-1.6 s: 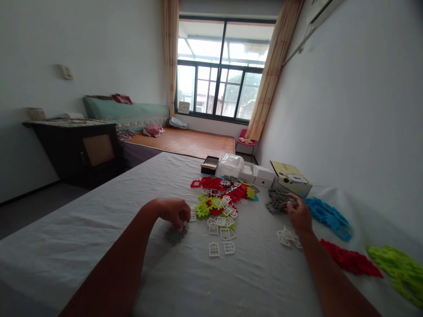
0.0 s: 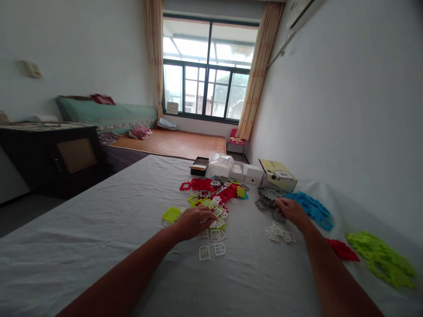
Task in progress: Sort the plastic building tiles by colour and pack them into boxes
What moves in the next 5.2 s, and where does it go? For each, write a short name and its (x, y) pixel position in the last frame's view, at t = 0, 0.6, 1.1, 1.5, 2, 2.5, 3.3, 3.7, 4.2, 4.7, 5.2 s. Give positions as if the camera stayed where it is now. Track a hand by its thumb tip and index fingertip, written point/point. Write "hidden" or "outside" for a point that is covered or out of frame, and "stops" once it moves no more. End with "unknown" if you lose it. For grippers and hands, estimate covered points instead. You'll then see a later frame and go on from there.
lime green toothed tile: (171, 215) (182, 221) (190, 225) stops
white arched window tile: (219, 248) (219, 248) (219, 248) (222, 242) (260, 219) hidden hidden hidden hidden hidden hidden
white window tile: hidden hidden hidden hidden hidden (220, 225) (219, 229) (259, 215) hidden hidden hidden
white window tile: hidden hidden hidden hidden hidden hidden hidden hidden hidden (220, 231) (233, 227)
left hand: (212, 221)/(217, 222) (186, 198)/(185, 195) (199, 197)/(203, 196) (198, 196)/(201, 199) (197, 197)/(201, 200) (197, 199)/(201, 202) stops
right hand: (275, 199)/(275, 206) (266, 202)/(265, 204) (221, 256)/(216, 238) (221, 253)/(219, 243) (253, 215)/(260, 220) (222, 233)/(217, 225) (223, 229)/(217, 229) (257, 216)/(252, 215) (217, 240)/(209, 231) (227, 237)/(216, 232) (227, 229)/(223, 229)

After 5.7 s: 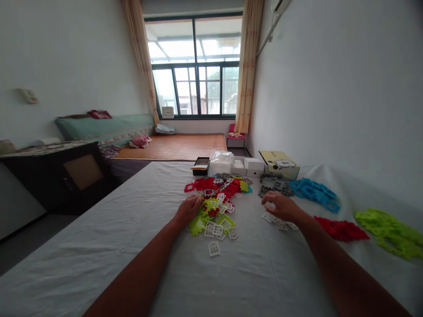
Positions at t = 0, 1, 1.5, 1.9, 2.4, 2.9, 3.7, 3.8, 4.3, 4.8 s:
white arched window tile: (213, 249) (213, 249) (213, 249) (213, 249) (213, 249) (213, 249) (213, 249) (213, 249) (213, 249) (222, 232)
white window tile: hidden hidden (227, 223) (228, 225) (264, 207) hidden hidden hidden hidden hidden
lime green square frame tile: hidden (226, 227) (226, 227) (226, 227) (226, 227) (223, 227) (221, 234) stops
right hand: (264, 207)/(261, 208) (261, 202)/(263, 207) (225, 233)/(220, 222) (229, 227)/(222, 226) (258, 210)/(256, 211) (233, 233)/(230, 225) (238, 218)/(229, 213) (244, 214)/(236, 212) (249, 210)/(245, 209) (226, 236)/(218, 231)

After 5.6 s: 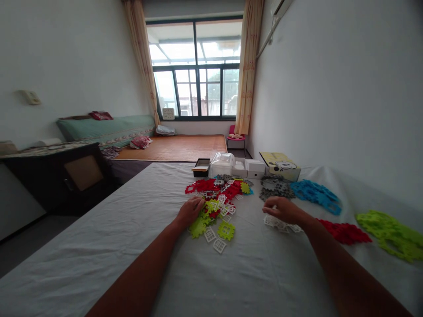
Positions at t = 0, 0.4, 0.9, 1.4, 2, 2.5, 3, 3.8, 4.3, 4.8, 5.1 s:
right hand: (262, 209)/(263, 212) (233, 224)/(224, 212) (236, 224)/(231, 212) (234, 225)/(234, 220) (254, 207)/(253, 210) (237, 223)/(232, 217) (250, 209)/(246, 208) (239, 223)/(235, 217) (250, 214)/(250, 215) (241, 216)/(237, 208) (237, 235)/(235, 226)

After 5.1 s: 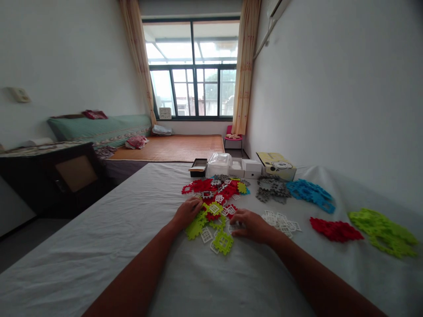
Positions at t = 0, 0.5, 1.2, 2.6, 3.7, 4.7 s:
white window tile: (234, 229) (263, 215) hidden hidden hidden hidden
red square frame tile: (231, 210) (231, 210) (230, 207) (248, 211) (231, 208) (231, 207)
right hand: (234, 236)/(232, 227) (256, 214)/(260, 217) (238, 215)/(227, 198) (260, 207)/(257, 208) (239, 211)/(236, 209) (231, 228)/(229, 225)

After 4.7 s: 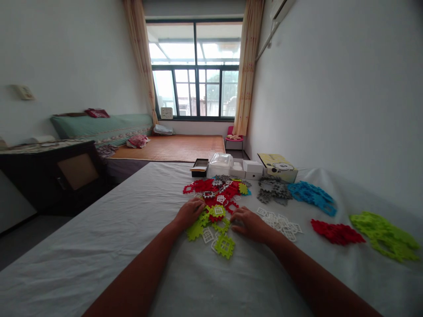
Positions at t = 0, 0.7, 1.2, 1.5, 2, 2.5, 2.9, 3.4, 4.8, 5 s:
lime green gear tile: (218, 212) (218, 212) (218, 212) (218, 212) (222, 213) (229, 213) (231, 201) (225, 212) (230, 212) (230, 212)
right hand: (232, 228)/(230, 225) (239, 230)/(238, 227) (245, 213)/(243, 213) (225, 222)/(218, 210) (228, 219)/(226, 220) (236, 208)/(234, 209) (237, 206)/(235, 202) (234, 215)/(228, 206) (228, 265)/(218, 239) (234, 265)/(219, 242)

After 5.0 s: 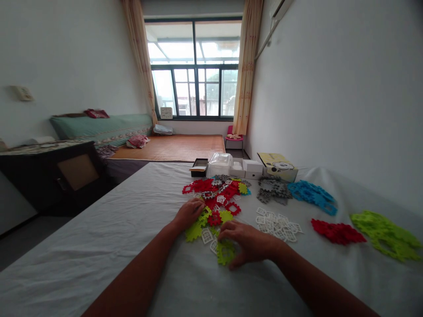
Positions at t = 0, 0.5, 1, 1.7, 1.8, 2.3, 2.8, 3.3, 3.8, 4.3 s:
white square lattice tile: (215, 247) (215, 247) (215, 248) (243, 211) (251, 209) hidden hidden hidden hidden hidden
white lattice tile: hidden (223, 240) (223, 240) (223, 240) (223, 240) (221, 242) (262, 213) hidden hidden hidden
white lattice tile: hidden hidden hidden hidden hidden hidden (215, 228) (217, 230) (220, 239) (261, 211)
lime green square frame tile: (226, 252) (233, 231) stops
right hand: (234, 266)/(218, 242) (226, 239)/(219, 229) (215, 260)/(216, 247) (241, 210)/(241, 214) (246, 208)/(246, 211) (224, 253)/(221, 241) (256, 212)/(259, 217) (219, 242)/(213, 231) (220, 242)/(219, 241) (255, 211)/(252, 213)

